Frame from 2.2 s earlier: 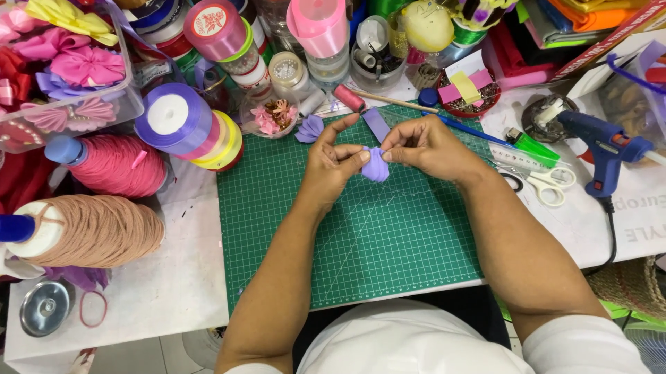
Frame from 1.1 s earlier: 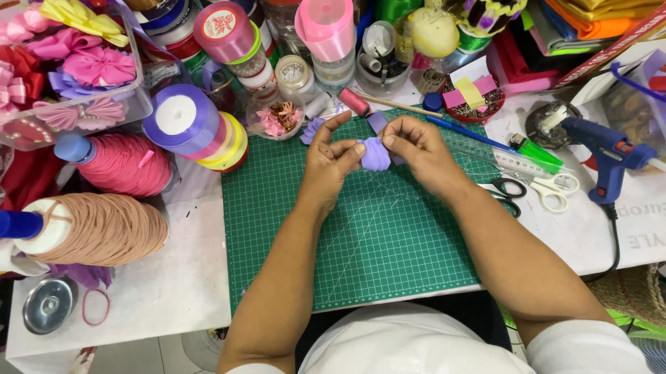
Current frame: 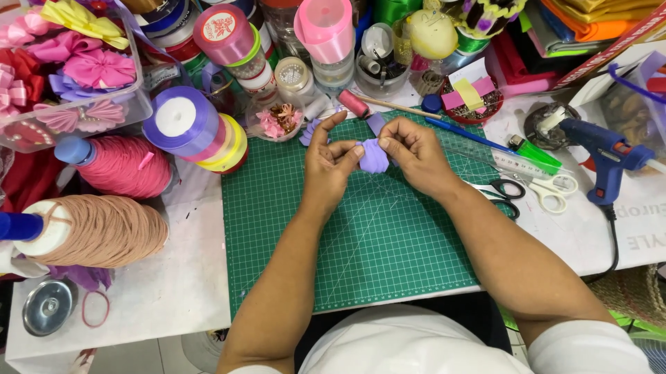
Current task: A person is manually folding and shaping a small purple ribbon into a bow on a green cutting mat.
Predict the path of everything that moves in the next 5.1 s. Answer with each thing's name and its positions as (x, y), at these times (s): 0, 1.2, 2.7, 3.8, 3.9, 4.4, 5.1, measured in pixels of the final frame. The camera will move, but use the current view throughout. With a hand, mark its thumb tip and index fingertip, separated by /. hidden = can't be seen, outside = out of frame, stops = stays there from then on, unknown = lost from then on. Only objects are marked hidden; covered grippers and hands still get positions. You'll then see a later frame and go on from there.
purple folded ribbon petal cluster: (374, 157) (371, 153) (360, 166) (358, 171) stops
short purple ribbon strip: (376, 124) (376, 124) (391, 130) (351, 138) (357, 142) (365, 160) (358, 137)
left hand: (362, 149)/(343, 114) (345, 140)/(342, 119) (365, 157)/(350, 124) (354, 139)/(349, 130) (349, 135)/(347, 128) (355, 138)/(364, 138) (352, 137)/(353, 138)
right hand: (379, 140)/(379, 145) (378, 140)/(378, 144) (402, 142)/(403, 140) (369, 154)/(367, 151) (377, 152)/(369, 148) (368, 143)/(348, 144) (370, 149)/(379, 140)

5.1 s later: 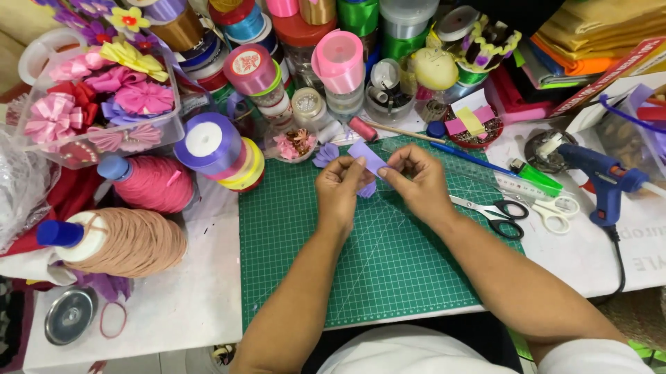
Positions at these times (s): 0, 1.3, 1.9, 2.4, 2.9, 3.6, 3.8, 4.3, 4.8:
short purple ribbon strip: (368, 159) (368, 171) (377, 178) (381, 162) (383, 164) (390, 162) (389, 163) (387, 165) (381, 167)
left hand: (362, 159)/(363, 160) (372, 162)/(367, 158) (377, 181)/(351, 131) (382, 174)/(356, 146) (377, 171)/(351, 146) (364, 172)/(368, 145) (388, 188)/(384, 162) (385, 175)/(384, 167) (383, 173)/(379, 168)
right hand: (379, 171)/(387, 162) (371, 184)/(379, 159) (383, 176)/(381, 169) (388, 163)/(390, 159) (387, 164)/(393, 162) (394, 159)/(401, 156) (394, 161)/(401, 158) (388, 174)/(393, 168) (380, 182)/(387, 172)

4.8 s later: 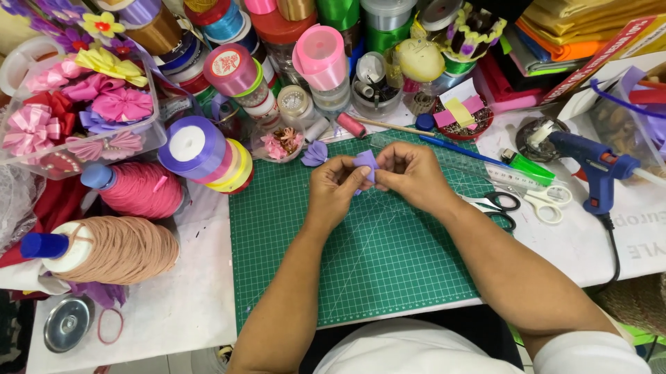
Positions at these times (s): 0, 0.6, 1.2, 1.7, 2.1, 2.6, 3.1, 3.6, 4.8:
short purple ribbon strip: (366, 164) (362, 162) (369, 160) (372, 160) (373, 160) (380, 160) (373, 162) (363, 161) (366, 169)
left hand: (369, 170)/(365, 165) (361, 163)/(357, 163) (365, 171)/(350, 149) (370, 174)/(350, 147) (370, 175)/(354, 146) (379, 184)/(377, 166) (376, 171)/(367, 171) (362, 160)/(358, 164) (367, 164)/(341, 146)
right hand: (366, 179)/(372, 169) (368, 173)/(369, 166) (375, 163)/(380, 158) (372, 169)/(378, 167) (373, 165)/(381, 162) (375, 173)/(380, 163) (372, 177)/(382, 164) (368, 173)/(371, 168) (371, 171)/(370, 170)

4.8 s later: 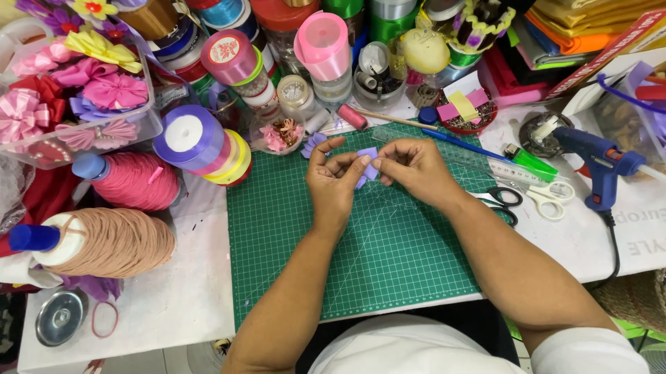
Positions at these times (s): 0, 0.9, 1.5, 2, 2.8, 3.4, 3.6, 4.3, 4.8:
purple folded ribbon petal cluster: (360, 182) (360, 182) (379, 160) (387, 159) (384, 165) (385, 157) (387, 156) (382, 162) (384, 163)
short purple ribbon strip: (368, 162) (331, 155) (341, 153) (353, 159) (357, 161) (362, 159) (361, 158) (365, 161) (369, 162)
left hand: (369, 157)/(343, 139) (334, 153)/(312, 138) (339, 150)/(321, 133) (348, 156)/(336, 137) (359, 159)/(337, 138) (364, 158)/(339, 135) (362, 156)/(336, 134) (370, 161)/(343, 136) (375, 165)/(348, 138)
right hand: (374, 165)/(372, 164) (374, 171)/(373, 162) (371, 164)/(376, 149) (385, 159)/(385, 152) (376, 168)/(375, 159) (373, 171)/(376, 151) (373, 170)/(380, 147) stops

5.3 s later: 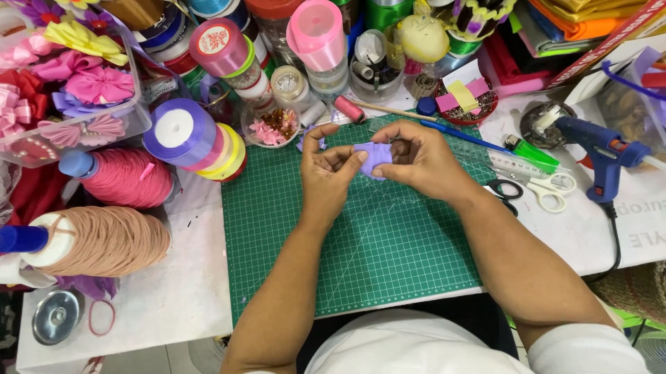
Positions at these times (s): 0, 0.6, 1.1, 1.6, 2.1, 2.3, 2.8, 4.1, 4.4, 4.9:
left hand: (368, 153)/(338, 127) (368, 154)/(336, 128) (367, 154)/(335, 128) (367, 154)/(335, 127) (369, 157)/(330, 118) (362, 152)/(325, 120) (360, 150)/(321, 122) (364, 156)/(319, 116) (357, 151)/(315, 116) (358, 152)/(310, 118)
right hand: (373, 176)/(373, 143) (381, 155)/(380, 150) (376, 153)/(375, 150) (376, 151)/(374, 149) (375, 154)/(372, 151) (396, 131)/(392, 122) (393, 137)/(390, 130) (385, 151)/(389, 137) (382, 149)/(382, 143) (378, 144)/(380, 142)

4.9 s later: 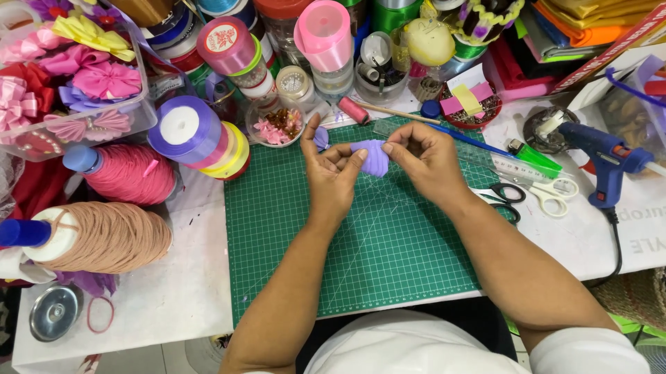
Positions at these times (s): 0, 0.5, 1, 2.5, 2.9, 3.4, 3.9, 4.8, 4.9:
left hand: (363, 153)/(315, 118) (361, 152)/(290, 122) (360, 151)/(288, 119) (363, 156)/(297, 119) stops
right hand: (383, 146)/(385, 143) (385, 141)/(385, 147) (381, 148)/(381, 143) (389, 155)/(388, 151) (389, 153)/(386, 149) (394, 153)/(385, 149) (395, 155)/(383, 150) stops

